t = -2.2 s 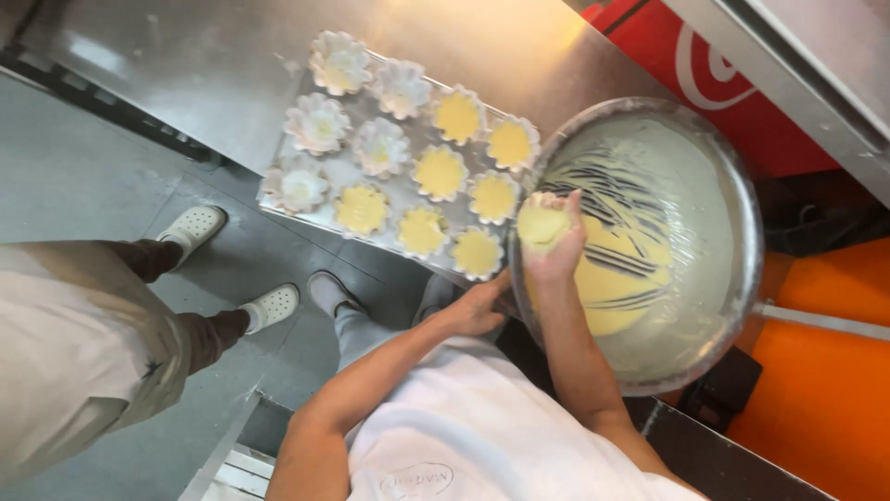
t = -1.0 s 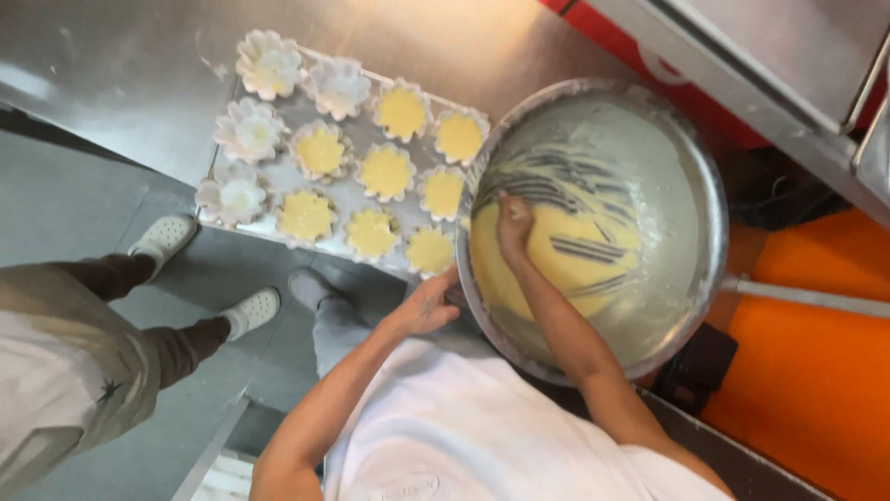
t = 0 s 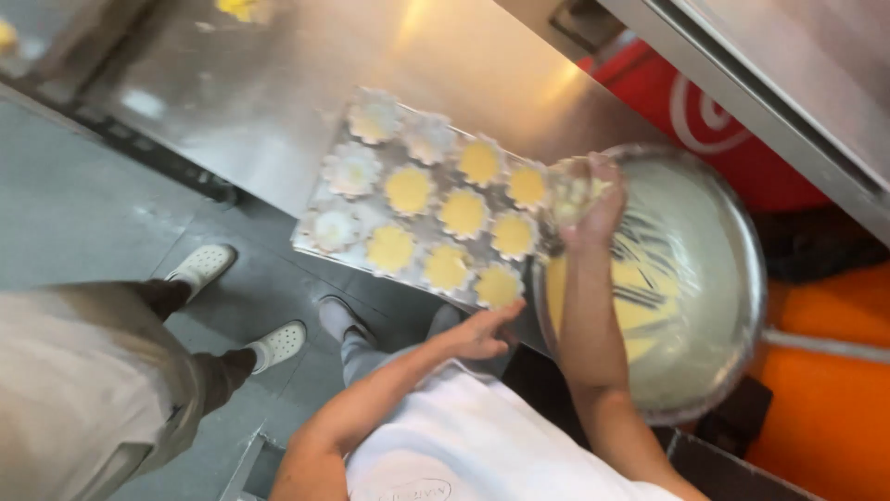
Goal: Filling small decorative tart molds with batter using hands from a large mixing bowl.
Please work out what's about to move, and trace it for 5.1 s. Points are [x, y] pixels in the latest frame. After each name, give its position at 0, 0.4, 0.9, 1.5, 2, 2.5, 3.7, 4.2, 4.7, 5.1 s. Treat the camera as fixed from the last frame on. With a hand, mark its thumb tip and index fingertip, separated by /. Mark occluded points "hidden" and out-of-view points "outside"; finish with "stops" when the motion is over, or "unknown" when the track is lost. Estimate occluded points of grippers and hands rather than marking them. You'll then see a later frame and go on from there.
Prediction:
large steel mixing bowl: [651, 284] [692, 279] [658, 286] [658, 286] [683, 279] [655, 272] [690, 258] [655, 262] [698, 297] [706, 282]
left hand: [505, 351]/[521, 310] [556, 341]/[569, 309] [533, 335]/[551, 295] [498, 344]/[518, 303] [553, 335]/[562, 296] [513, 332]/[529, 288] [557, 334]/[556, 341] [542, 329]/[538, 340] [543, 317]/[546, 301] [554, 313]/[566, 298]
right hand: [604, 165]/[586, 169] [626, 262]/[622, 264] [606, 182]/[584, 196] [547, 107]/[542, 123] [604, 263]/[601, 264] [585, 154]/[570, 166] [591, 311]/[590, 312] [575, 275]/[572, 284] [577, 236]/[587, 240] [562, 225]/[557, 225]

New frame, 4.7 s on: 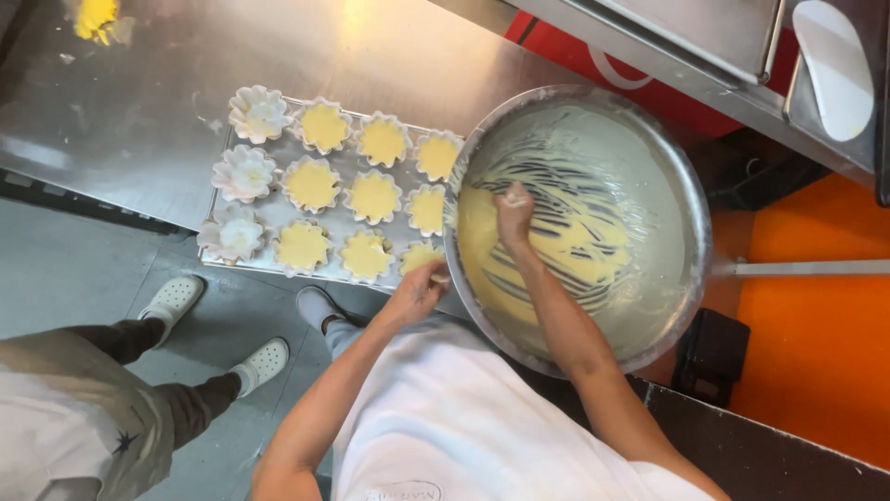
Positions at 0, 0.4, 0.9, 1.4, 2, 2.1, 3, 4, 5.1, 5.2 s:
large steel mixing bowl: [578, 232] [577, 215] [504, 213] [504, 213] [548, 185] [548, 195] [522, 210] [522, 210] [552, 219] [550, 214]
left hand: [448, 285]/[450, 268] [453, 279]/[465, 261] [357, 302]/[372, 271] [350, 329]/[379, 311] [448, 290]/[454, 279] [443, 296]/[453, 276] [382, 321]/[396, 277] [424, 313]/[429, 280] [450, 315]/[447, 264] [457, 315]/[450, 263]
right hand: [493, 195]/[503, 197] [480, 187]/[476, 188] [294, 49]/[289, 54] [310, 31]/[307, 58] [467, 188]/[468, 188] [458, 183]/[464, 180] [372, 36]/[368, 52] [414, 133]/[394, 156] [486, 197]/[496, 204] [519, 203]/[517, 207]

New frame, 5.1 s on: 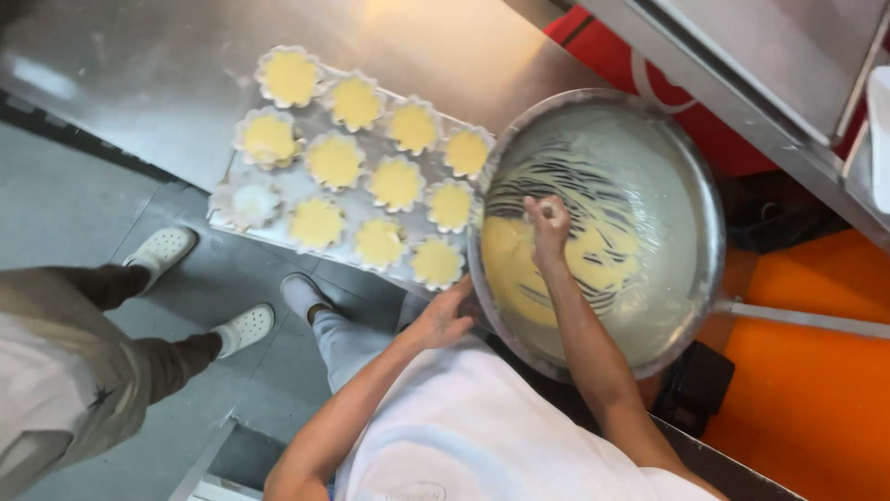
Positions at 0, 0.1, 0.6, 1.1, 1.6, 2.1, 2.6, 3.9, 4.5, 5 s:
large steel mixing bowl: [597, 237] [596, 231] [584, 233] [584, 233] [584, 233] [594, 223] [581, 238] [501, 261] [501, 261] [585, 223]
left hand: [481, 316]/[485, 264] [490, 317]/[491, 264] [463, 324]/[475, 287] [351, 329]/[356, 280] [459, 324]/[465, 287] [492, 317]/[493, 323] [482, 323]/[481, 329] [410, 341]/[414, 308] [401, 352]/[408, 321] [475, 309]/[483, 269]
right hand: [529, 201]/[537, 210] [558, 212]/[555, 215] [512, 161]/[493, 178] [261, 17]/[269, 48] [579, 209]/[579, 219] [545, 226]/[542, 222] [509, 208]/[486, 212] [333, 164]/[319, 183] [393, 145]/[398, 175] [493, 211]/[487, 215]

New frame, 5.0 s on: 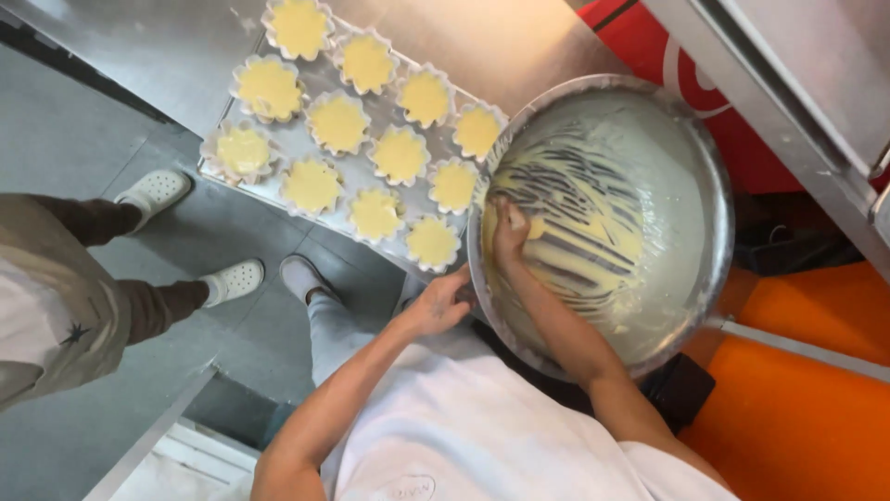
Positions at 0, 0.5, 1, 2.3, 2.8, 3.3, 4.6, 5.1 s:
left hand: [476, 304]/[489, 264] [380, 332]/[389, 293] [227, 371]/[221, 353] [177, 358]/[182, 348] [195, 350]/[200, 334] [237, 350]/[238, 339] [467, 313]/[469, 289] [206, 371]/[203, 365]
right hand: [505, 204]/[498, 207] [286, 122]/[277, 161] [148, 80]/[153, 112] [231, 137]/[249, 163] [356, 112]/[373, 131] [488, 142]/[459, 147] [531, 149]/[516, 184] outside

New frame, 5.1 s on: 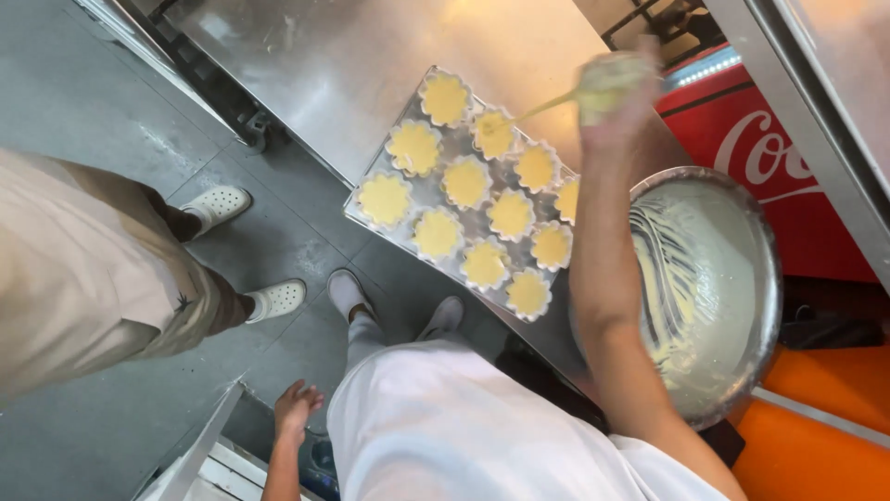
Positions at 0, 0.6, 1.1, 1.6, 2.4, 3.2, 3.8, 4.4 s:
large steel mixing bowl: [684, 299] [684, 299] [684, 299] [684, 299] [684, 299] [684, 299] [695, 278] [688, 289]
left hand: [314, 387]/[305, 380] [312, 352]/[306, 346] [296, 382]/[289, 379] [312, 357]/[307, 350] [288, 411]/[285, 410] [568, 366]/[564, 326] [611, 329]/[605, 298] [485, 356]/[483, 334]
right hand: [635, 54]/[624, 82] [522, 126]/[525, 145] [577, 144]/[580, 138] [661, 125]/[663, 143] [435, 93]/[446, 104] [670, 329]/[685, 316] [615, 268]/[602, 261] [722, 272]/[696, 294]

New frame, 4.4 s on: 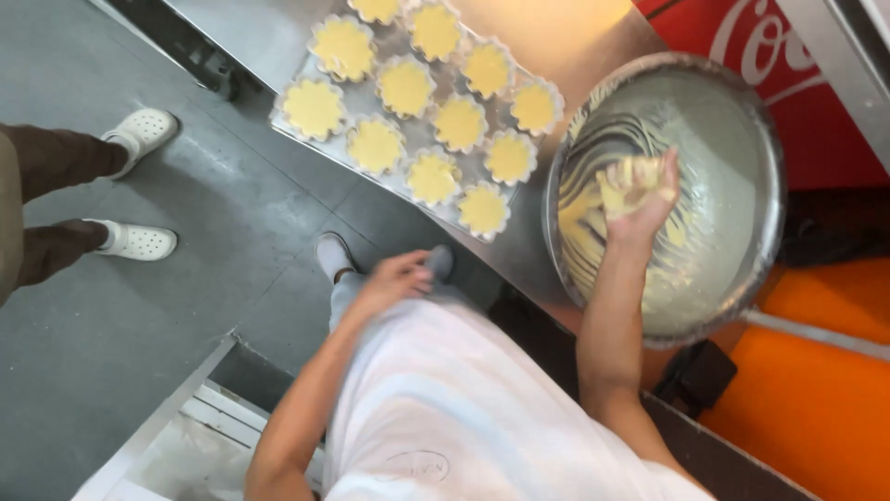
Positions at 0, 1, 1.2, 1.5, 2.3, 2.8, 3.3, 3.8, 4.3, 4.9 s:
left hand: [423, 277]/[424, 256] [277, 326]/[273, 323] [240, 328]/[237, 324] [221, 337]/[222, 334] [551, 268]/[537, 230] [577, 241]/[562, 205] [449, 281]/[454, 253] [273, 338]/[263, 330] [282, 182]/[296, 186] [280, 158]/[279, 145]
right hand: [673, 154]/[644, 183] [507, 137]/[522, 163] [456, 136]/[474, 155] [489, 121]/[494, 141] [677, 218]/[699, 219] [584, 143]/[589, 133] [664, 187]/[646, 204] [636, 24]/[628, 27] [631, 70]/[618, 100] [643, 200]/[626, 195]

